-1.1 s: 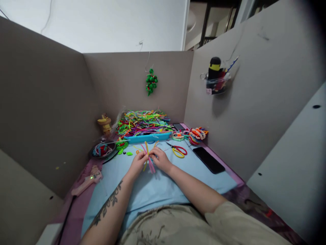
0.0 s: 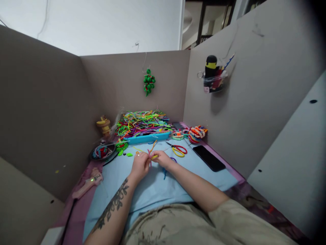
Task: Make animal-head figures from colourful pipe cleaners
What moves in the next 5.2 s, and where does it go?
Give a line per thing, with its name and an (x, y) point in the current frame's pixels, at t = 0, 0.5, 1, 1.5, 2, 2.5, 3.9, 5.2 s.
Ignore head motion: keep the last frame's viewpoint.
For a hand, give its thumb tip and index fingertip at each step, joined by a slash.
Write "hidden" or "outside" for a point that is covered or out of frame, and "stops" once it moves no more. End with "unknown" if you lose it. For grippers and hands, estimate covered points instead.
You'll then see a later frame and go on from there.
pink and yellow pipe cleaner bunch: (150, 157) (149, 156) (149, 156) (149, 156) (150, 156) (149, 156) (150, 155) (135, 152)
purple pipe cleaner ring: (171, 162) hidden hidden hidden (158, 168) (148, 164) stops
bent blue pipe cleaner: (165, 174) (167, 175) (167, 174) (164, 173) (161, 172) (171, 180) hidden (138, 157)
left hand: (150, 159)/(151, 161) (149, 155)/(148, 159) (149, 155)/(147, 159) (150, 158)/(150, 158) (150, 158)/(150, 160) (149, 156)/(147, 159) (149, 157)/(149, 160) (136, 149)/(134, 150)
right hand: (151, 159)/(152, 160) (151, 158)/(149, 156) (153, 157)/(151, 156) (152, 155)/(149, 156) (151, 157)/(152, 160) (149, 157)/(150, 156) (152, 155)/(151, 153) (178, 151)/(180, 150)

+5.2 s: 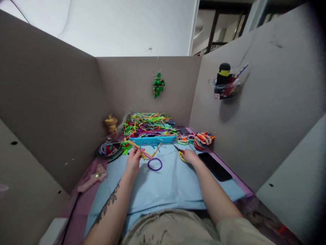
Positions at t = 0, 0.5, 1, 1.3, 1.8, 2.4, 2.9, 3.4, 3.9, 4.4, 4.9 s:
pink and yellow pipe cleaner bunch: (141, 152) (142, 153) (144, 150) (139, 149) (125, 148) (148, 155) (150, 154) (151, 155) stops
red and yellow scissors: (181, 153) (160, 166) (154, 165) (147, 163) (145, 152) (181, 157) stops
bent blue pipe cleaner: (144, 157) (150, 157) (152, 152) (145, 151) stops
left hand: (142, 150)/(140, 150) (141, 150)/(143, 151) (145, 152)/(145, 155) (140, 150)/(140, 152) (126, 146)/(126, 149) (148, 152)/(148, 155) (149, 154)/(150, 156) (151, 156)/(147, 155) (154, 158)/(153, 160) (151, 156)/(150, 159) (149, 157)/(149, 158)
right hand: (182, 155)/(184, 155) (155, 168)/(157, 165) (148, 161)/(151, 169) (143, 154)/(144, 166) (139, 152)/(145, 155) (155, 155)/(154, 153) (151, 154)/(150, 156) (151, 156)/(152, 157) (153, 154)/(156, 158) (151, 157)/(152, 157) (151, 158)/(152, 159)

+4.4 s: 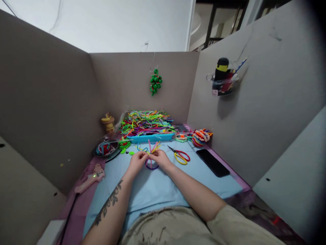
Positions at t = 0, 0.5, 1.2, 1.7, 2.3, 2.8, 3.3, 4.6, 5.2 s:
left hand: (149, 155)/(149, 157) (147, 155)/(148, 157) (148, 156)/(143, 148) (148, 153)/(151, 153) (147, 152)/(146, 153) (148, 153)/(147, 156) (148, 152)/(148, 154) (153, 156)/(152, 155) (154, 157)/(154, 155)
right hand: (149, 155)/(151, 155) (150, 157)/(151, 157) (156, 147)/(156, 149) (154, 155)/(149, 151) (147, 158)/(148, 155) (149, 157)/(151, 158) (150, 158)/(152, 159) (152, 152)/(153, 155) (152, 152)/(153, 155)

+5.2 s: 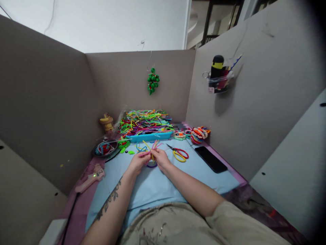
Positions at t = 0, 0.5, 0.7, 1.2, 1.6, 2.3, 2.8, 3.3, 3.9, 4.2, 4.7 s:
left hand: (152, 156)/(152, 153) (148, 152)/(148, 153) (148, 151)/(147, 154) (148, 152)/(146, 154) (149, 153)/(147, 155) (149, 153)/(146, 155) (148, 152)/(145, 154) (143, 148)/(143, 148) (150, 155)/(149, 157) stops

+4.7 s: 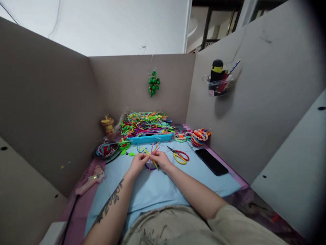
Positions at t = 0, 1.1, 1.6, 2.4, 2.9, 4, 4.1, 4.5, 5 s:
left hand: (150, 157)/(149, 160) (151, 159)/(151, 161) (149, 154)/(145, 147) (150, 153)/(150, 155) (149, 153)/(149, 155) (149, 154)/(146, 147) (150, 154)/(147, 150) (138, 147)/(148, 150) unknown
right hand: (150, 156)/(151, 157) (151, 157)/(151, 155) (153, 151)/(154, 153) (150, 157)/(150, 157) (150, 158)/(150, 159) (153, 154)/(151, 154) (154, 151)/(153, 151) (155, 152)/(153, 151) (152, 155)/(150, 154)

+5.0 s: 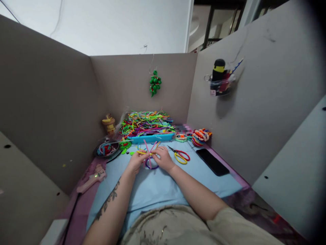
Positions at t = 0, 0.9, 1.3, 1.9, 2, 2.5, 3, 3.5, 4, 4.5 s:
right hand: (153, 155)/(151, 154) (156, 156)/(155, 158) (156, 152)/(154, 147) (156, 150)/(154, 151) (155, 151)/(153, 151) (154, 153)/(151, 154) (153, 154)/(151, 155) (153, 156)/(153, 157) (159, 157)/(157, 159) (161, 149)/(156, 150)

